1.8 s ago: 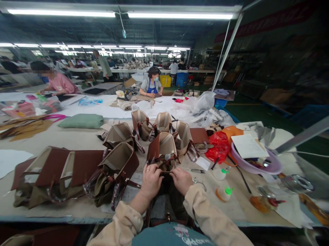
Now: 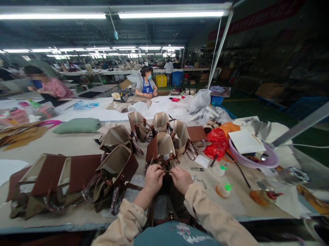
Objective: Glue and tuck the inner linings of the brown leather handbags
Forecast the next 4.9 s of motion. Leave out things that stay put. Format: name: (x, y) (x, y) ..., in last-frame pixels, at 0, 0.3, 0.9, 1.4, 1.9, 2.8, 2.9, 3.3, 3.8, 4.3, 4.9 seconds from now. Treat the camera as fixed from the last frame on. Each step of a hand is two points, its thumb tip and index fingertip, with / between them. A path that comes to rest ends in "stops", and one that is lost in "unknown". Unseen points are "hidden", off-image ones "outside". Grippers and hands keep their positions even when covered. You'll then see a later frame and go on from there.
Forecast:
right hand: (171, 173)/(171, 175) (171, 176)/(167, 172) (167, 175)/(166, 176) (168, 173)/(167, 175) (168, 174)/(168, 172) (169, 172)/(168, 172) (169, 172)/(168, 172) (169, 171)/(168, 173) (169, 172)/(168, 173) (167, 170)/(166, 172) (167, 173)/(163, 171)

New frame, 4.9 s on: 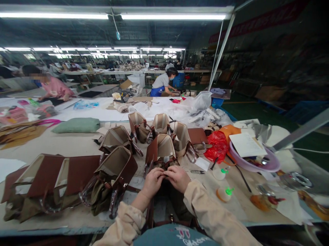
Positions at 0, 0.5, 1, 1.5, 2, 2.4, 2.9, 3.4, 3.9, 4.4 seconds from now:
left hand: (163, 175)/(166, 176) (158, 181)/(157, 169) (156, 175)/(158, 171) (156, 174)/(158, 172) (158, 174)/(159, 172) (158, 174)/(160, 172) (158, 176)/(160, 174) (158, 177)/(160, 178) (157, 176)/(162, 175) (160, 178)/(163, 176)
right hand: (167, 176)/(164, 174) (161, 179)/(161, 176) (160, 178)/(163, 178) (161, 174)/(164, 175) (162, 173)/(165, 174) (162, 172)/(164, 174) (161, 173)/(164, 174) (161, 175)/(163, 176) (165, 179)/(164, 174) (166, 178)/(164, 174)

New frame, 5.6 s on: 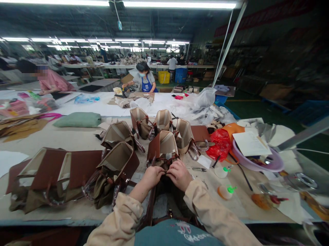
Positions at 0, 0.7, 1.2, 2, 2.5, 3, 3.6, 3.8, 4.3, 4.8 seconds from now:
olive handbag with brown leather trim: (167, 200) (167, 199) (167, 200) (166, 205) (165, 216) (162, 208) (163, 206) (164, 206) stops
left hand: (163, 172)/(166, 172) (163, 174)/(165, 170) (163, 171)/(164, 173) (162, 177)/(163, 180) (162, 184)/(166, 182) (159, 181)/(159, 180) (162, 178)/(159, 176) (163, 177)/(160, 176) (162, 177)/(160, 177) (169, 181)/(165, 178)
right hand: (168, 173)/(168, 174) (169, 172)/(169, 174) (169, 170)/(169, 173) (169, 177)/(168, 179) (170, 183)/(169, 184) (166, 180)/(165, 181) (166, 178)/(165, 179) (167, 178)/(166, 178) (171, 181)/(169, 179) (170, 179)/(170, 174)

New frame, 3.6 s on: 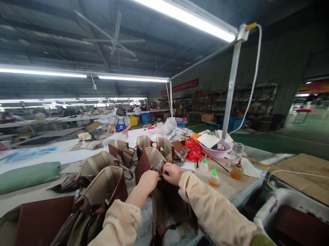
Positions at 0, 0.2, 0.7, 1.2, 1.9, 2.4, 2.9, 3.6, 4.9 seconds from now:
left hand: (160, 179)/(157, 181) (160, 177)/(158, 180) (160, 177)/(157, 181) (167, 179)/(162, 179) (166, 177)/(163, 180) (165, 176)/(162, 180) (165, 175)/(163, 180) (165, 175)/(162, 179) (165, 174)/(166, 175)
right hand: (164, 175)/(163, 176) (165, 175)/(164, 176) (169, 176)/(167, 174) (167, 176)/(166, 169) (166, 176)/(166, 172) stops

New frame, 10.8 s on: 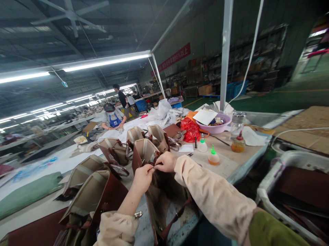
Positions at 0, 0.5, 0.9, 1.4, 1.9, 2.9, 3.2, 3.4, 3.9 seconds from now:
left hand: (153, 169)/(155, 171) (152, 169)/(155, 170) (153, 169)/(155, 170) (153, 171)/(155, 170) (155, 167)/(156, 170) (151, 173)/(152, 171) (150, 172)/(153, 173) (151, 172)/(153, 174) (147, 173)/(147, 172)
right hand: (156, 167)/(154, 166) (154, 167)/(156, 167) (155, 167)/(155, 167) (157, 168)/(155, 166) (157, 168)/(155, 166) (157, 166)/(157, 166) (155, 174)/(152, 167) (152, 171)/(153, 170) (151, 170)/(153, 169)

